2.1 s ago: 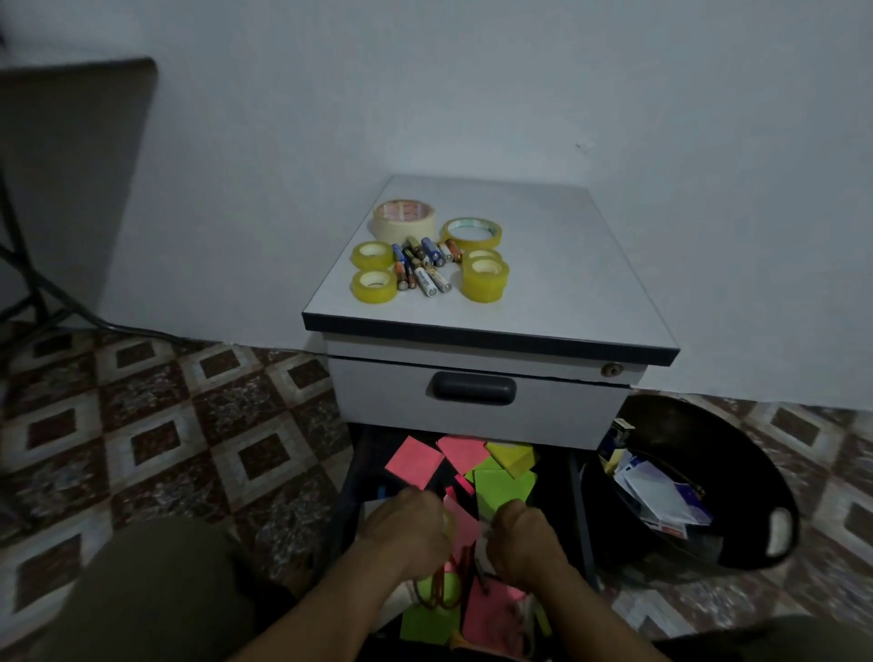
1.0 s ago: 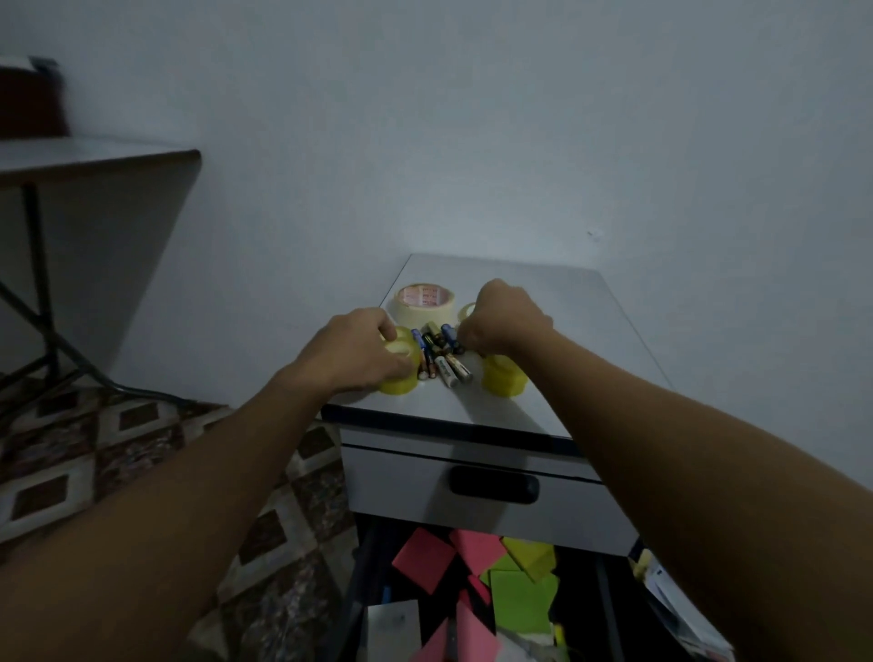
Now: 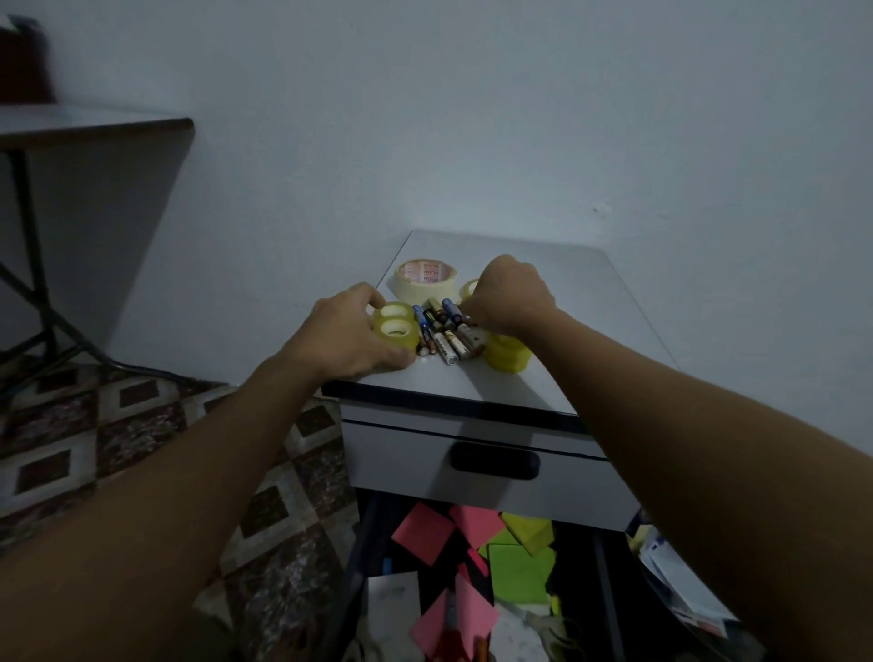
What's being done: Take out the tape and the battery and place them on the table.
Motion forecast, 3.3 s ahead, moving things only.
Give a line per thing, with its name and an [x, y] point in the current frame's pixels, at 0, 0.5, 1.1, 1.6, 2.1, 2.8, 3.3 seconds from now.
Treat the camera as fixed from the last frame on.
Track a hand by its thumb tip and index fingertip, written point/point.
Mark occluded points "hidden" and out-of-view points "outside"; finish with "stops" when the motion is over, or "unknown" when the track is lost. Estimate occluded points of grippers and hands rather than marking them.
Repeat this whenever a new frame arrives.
red-handled scissors: outside outside outside [461, 625] [458, 618] [477, 635] [461, 623]
left hand: [420, 355]/[389, 307] [412, 326]/[416, 328] [471, 609]/[463, 631] outside/[495, 640] outside/[495, 632] [470, 643]/[483, 630] [392, 631]/[400, 615]
right hand: [466, 303]/[486, 301] [540, 305]/[524, 318] [543, 592]/[543, 614] outside/[557, 656] outside outside outside

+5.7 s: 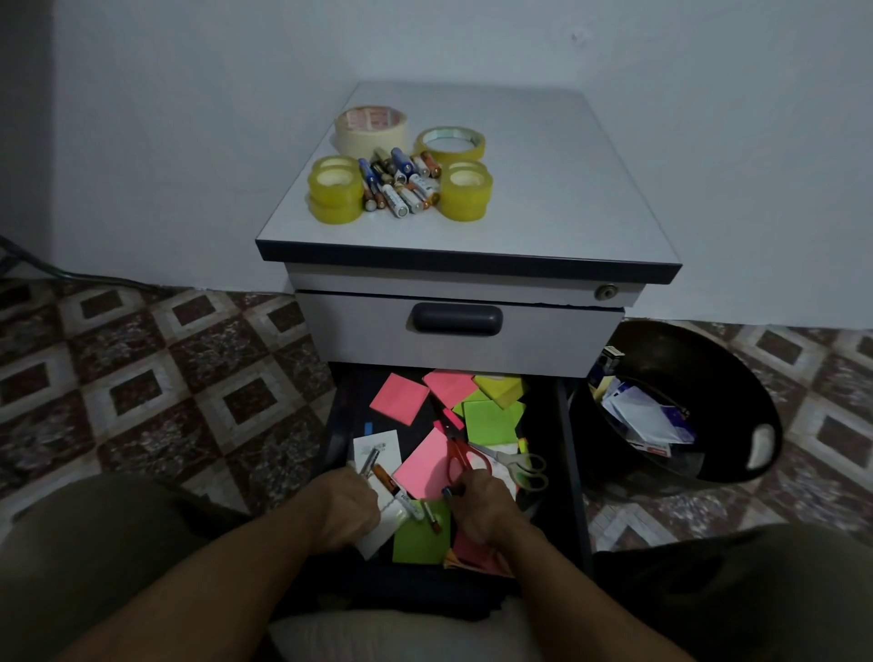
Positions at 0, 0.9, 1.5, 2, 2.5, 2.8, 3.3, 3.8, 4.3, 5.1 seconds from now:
blue batteries: [370, 460] [391, 466] hidden hidden hidden [397, 420] [383, 257] [375, 152] [382, 163] [388, 179]
white and blue batteries: [411, 506] [411, 506] [411, 506] [424, 483] [438, 459] [444, 434] [477, 272] [436, 149] [428, 158] [417, 169]
left hand: [339, 525]/[328, 512] [386, 468]/[373, 463] [372, 443]/[366, 431] [372, 447]/[371, 421] [383, 457]/[386, 437] [386, 436]/[387, 442] [389, 258]/[390, 254] [380, 142]/[370, 141] [389, 157]/[379, 158] [394, 161]/[373, 164]
right hand: [450, 490]/[457, 492] [428, 546]/[427, 540] [431, 484]/[420, 478] [419, 499]/[417, 463] [433, 471]/[435, 466] [446, 453]/[448, 448] [482, 289]/[483, 292] [422, 143]/[441, 133] [407, 166]/[425, 134] [431, 145]/[442, 134]

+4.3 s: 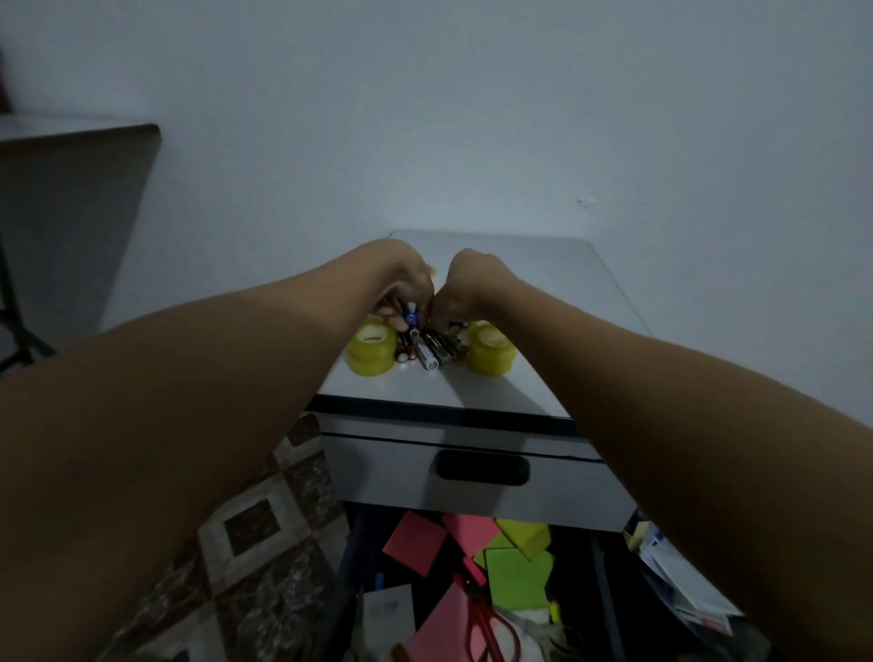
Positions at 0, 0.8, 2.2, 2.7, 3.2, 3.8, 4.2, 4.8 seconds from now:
white and blue batteries: [455, 314] [444, 320] stops
left hand: [420, 313]/[411, 315] [424, 316]/[404, 315] outside outside outside [406, 649]/[394, 633] [379, 636]/[381, 651] outside
right hand: [437, 325]/[455, 300] [458, 304]/[469, 297] outside outside outside [514, 639]/[508, 620] outside outside

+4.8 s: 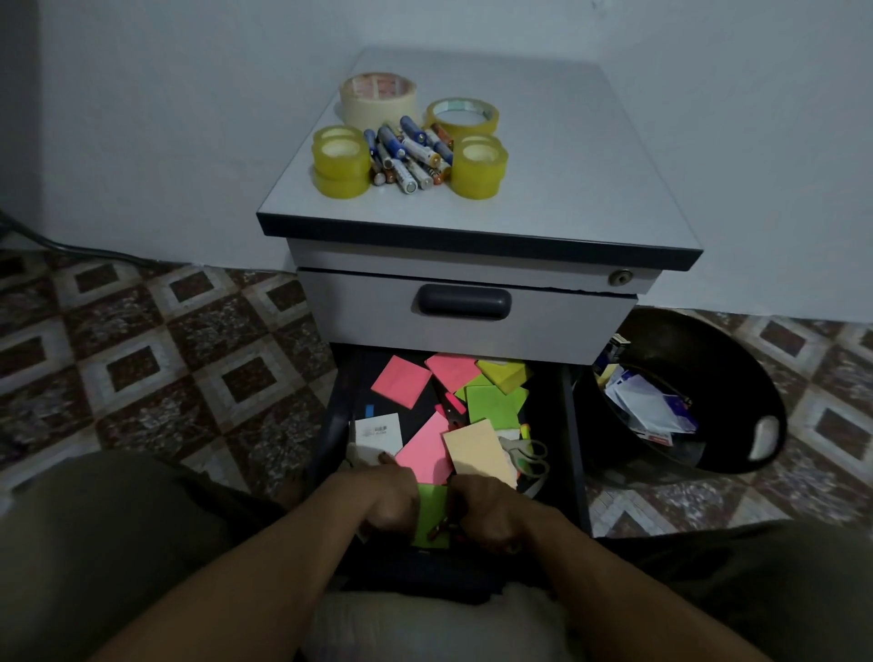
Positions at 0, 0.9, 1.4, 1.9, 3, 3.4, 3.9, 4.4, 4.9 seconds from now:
black and copper battery: [438, 528] [447, 497] [455, 488] [463, 481] [461, 462] [462, 467] [463, 476] [462, 473] [464, 427]
orange batteries: [386, 460] [386, 460] [386, 460] [386, 460] [402, 468] [403, 482] [424, 479] [433, 472] [419, 418]
left hand: [401, 524]/[392, 510] [425, 531]/[425, 521] [441, 542]/[447, 528] [453, 531]/[451, 530] [380, 450]/[386, 453] [382, 463]/[386, 459] [397, 462]/[399, 461] [409, 469]/[409, 466] [418, 436]/[402, 442]
right hand: [446, 522]/[449, 505] [442, 481]/[444, 461] [441, 481]/[446, 465] [471, 477]/[467, 476] [471, 465]/[471, 462] [473, 467]/[469, 463] [469, 476]/[475, 470] [467, 471]/[472, 471] [467, 442]/[467, 456]

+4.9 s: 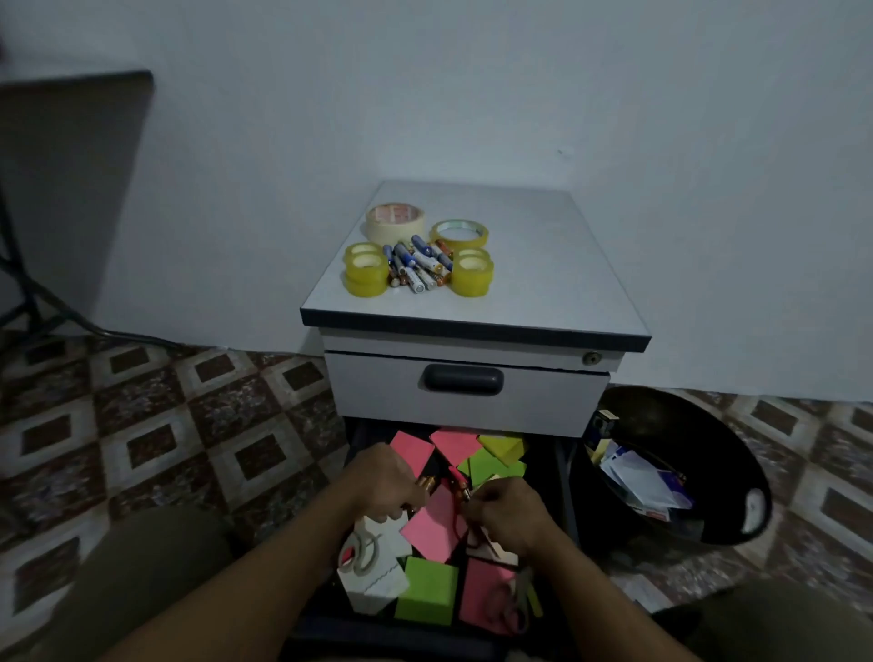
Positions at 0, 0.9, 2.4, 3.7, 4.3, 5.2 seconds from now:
black and copper battery: [465, 497] [459, 211] [444, 253] stops
orange batteries: [424, 486] [405, 231] [423, 252] stops
white-handled scissors: [360, 554] [360, 554] [360, 554] [360, 554] [359, 539] [362, 516]
grey-handled scissors: [513, 601] [513, 601] [513, 601] [513, 601] [497, 587] [478, 569]
left hand: [423, 503]/[408, 510] [415, 222]/[410, 224] [418, 213]/[405, 233] [410, 531]/[386, 537] [412, 610]/[392, 586] [391, 559]/[388, 526]
right hand: [469, 510]/[468, 523] [467, 225]/[483, 222] [463, 228]/[468, 231] [475, 514]/[475, 531] [492, 611]/[501, 587] [483, 584]/[475, 523]

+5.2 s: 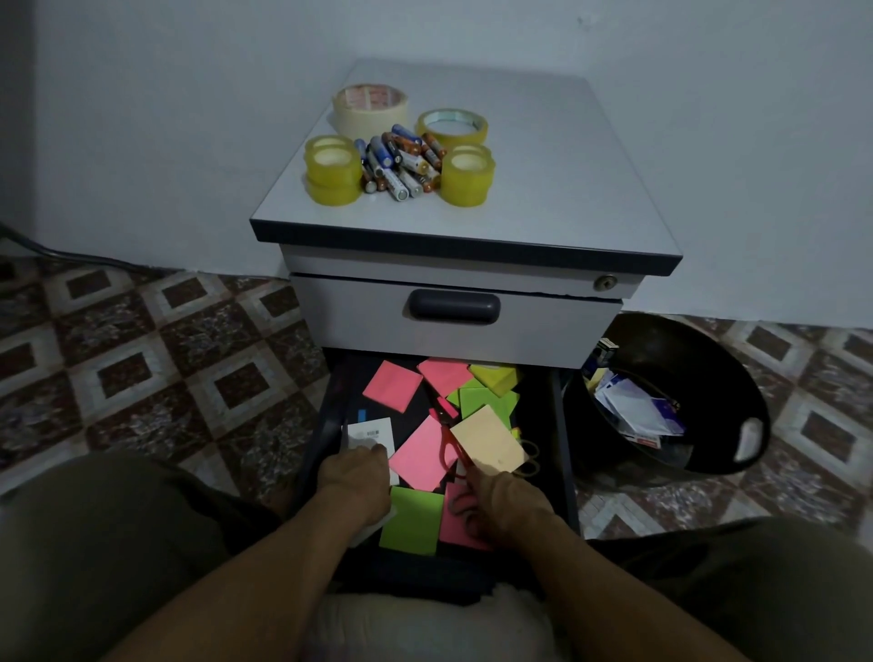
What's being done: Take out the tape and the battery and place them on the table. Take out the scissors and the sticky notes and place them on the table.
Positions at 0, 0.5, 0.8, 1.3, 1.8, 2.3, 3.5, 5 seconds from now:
white-handled scissors: [346, 446] [349, 445] [357, 444] [405, 462] [408, 463] [409, 466] [435, 408] hidden
grey-handled scissors: [467, 500] [466, 508] [468, 531] [464, 486] [488, 483] [490, 480] [505, 437] [592, 115]
left hand: [377, 489]/[373, 456] [364, 485]/[363, 452] [369, 476]/[366, 440] [406, 487]/[393, 466] [396, 483]/[381, 453] [403, 473]/[386, 453] [434, 396]/[383, 427] [540, 132]/[521, 120]
right hand: [471, 512]/[464, 453] [473, 517]/[471, 476] [469, 515]/[474, 507] [473, 517]/[482, 490] [487, 519]/[496, 496] [490, 506]/[498, 485] [503, 421]/[522, 442] [582, 125]/[603, 141]

